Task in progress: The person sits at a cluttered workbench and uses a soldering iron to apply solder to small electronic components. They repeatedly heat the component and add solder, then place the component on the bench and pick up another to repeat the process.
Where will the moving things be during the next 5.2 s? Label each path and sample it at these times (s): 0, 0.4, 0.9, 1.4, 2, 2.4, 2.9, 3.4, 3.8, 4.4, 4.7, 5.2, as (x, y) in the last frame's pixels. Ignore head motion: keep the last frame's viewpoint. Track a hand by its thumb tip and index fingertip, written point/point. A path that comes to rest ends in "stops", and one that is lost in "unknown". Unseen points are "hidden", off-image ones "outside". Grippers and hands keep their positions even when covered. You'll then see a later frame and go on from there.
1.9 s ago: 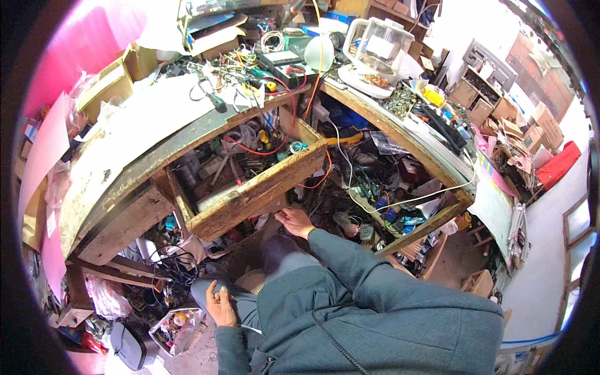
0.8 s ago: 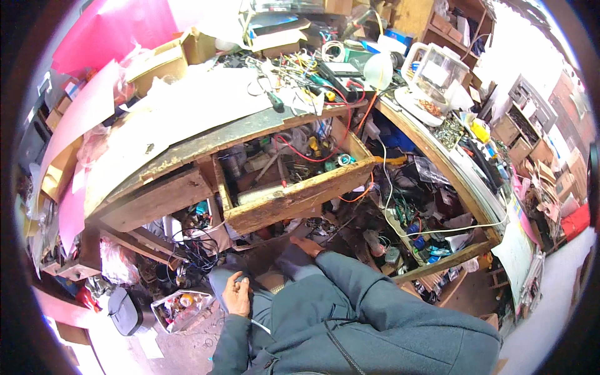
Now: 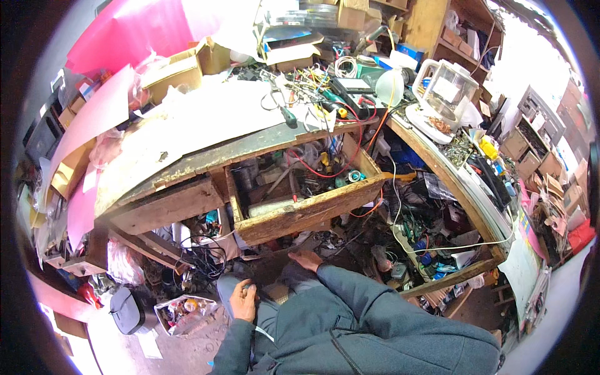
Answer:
multimeter test probes with red and black leads: (292, 180) (292, 180) (292, 180) (298, 189) (293, 183) (291, 164) (377, 85) (333, 85) (335, 106) (340, 101) stops
left hand: (254, 285)/(250, 279) (253, 286)/(251, 281) (253, 286)/(253, 284) (255, 285)/(254, 283) (255, 285)/(255, 284) (254, 286)/(254, 283) (257, 286)/(256, 283) (254, 284)/(254, 281) (257, 284)/(256, 281) (223, 307)/(220, 304) (237, 328)/(225, 327) (234, 323)/(230, 326)
right hand: (291, 256)/(295, 256) (294, 252)/(293, 249) (263, 236)/(259, 234) (283, 180)/(287, 172) (285, 180)/(297, 174) (294, 168)/(296, 170) (370, 81)/(367, 71) (336, 82)/(337, 79) (322, 89)/(319, 81) (215, 216)/(212, 215) (219, 216)/(219, 216) (210, 212)/(210, 209)

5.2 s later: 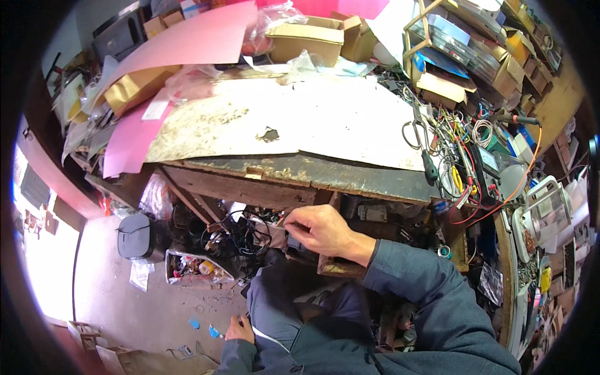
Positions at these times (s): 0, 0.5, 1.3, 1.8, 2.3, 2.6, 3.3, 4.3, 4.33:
left hand: (244, 318)/(238, 317) (243, 322)/(240, 323) (275, 278)/(270, 280) (266, 268)/(260, 269) (253, 274)/(246, 273) (240, 287)/(233, 286) (228, 281)/(216, 270) (258, 283)/(247, 273) (258, 283)/(248, 273)
right hand: (292, 229)/(292, 224) (291, 245)/(290, 239) (296, 266)/(299, 261) (296, 265)/(297, 260) (291, 257)/(293, 256) (290, 262)/(288, 259) (290, 259)/(289, 255) (292, 267)/(290, 262) (292, 267)/(290, 262)

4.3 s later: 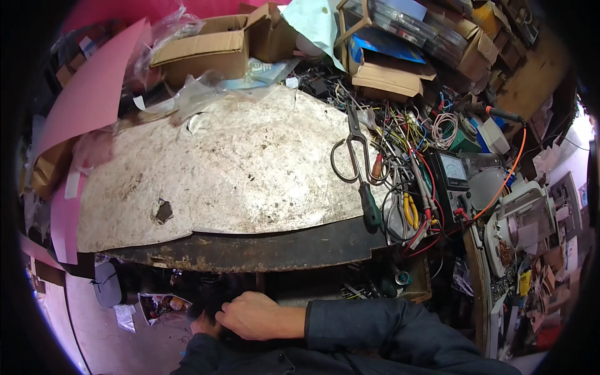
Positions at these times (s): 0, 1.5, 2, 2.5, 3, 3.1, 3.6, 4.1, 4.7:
short red wire piece: hidden hidden hidden hidden hidden hidden (340, 72) (333, 90) (317, 108)
left hand: (222, 318)/(211, 310) (218, 316)/(210, 309) (177, 319)/(181, 321) (324, 87)/(329, 85) (342, 81)/(336, 74) (339, 83)/(335, 76) (339, 78)/(336, 74) (327, 81)/(324, 83) (312, 91)/(307, 100)
right hand: (235, 325)/(233, 319) (231, 320)/(231, 315) (224, 321)/(225, 316) (218, 320)/(218, 316) (207, 315)/(194, 309) (209, 316)/(194, 309) (216, 318)/(213, 315) (206, 307)/(219, 313) (218, 318)/(219, 307)

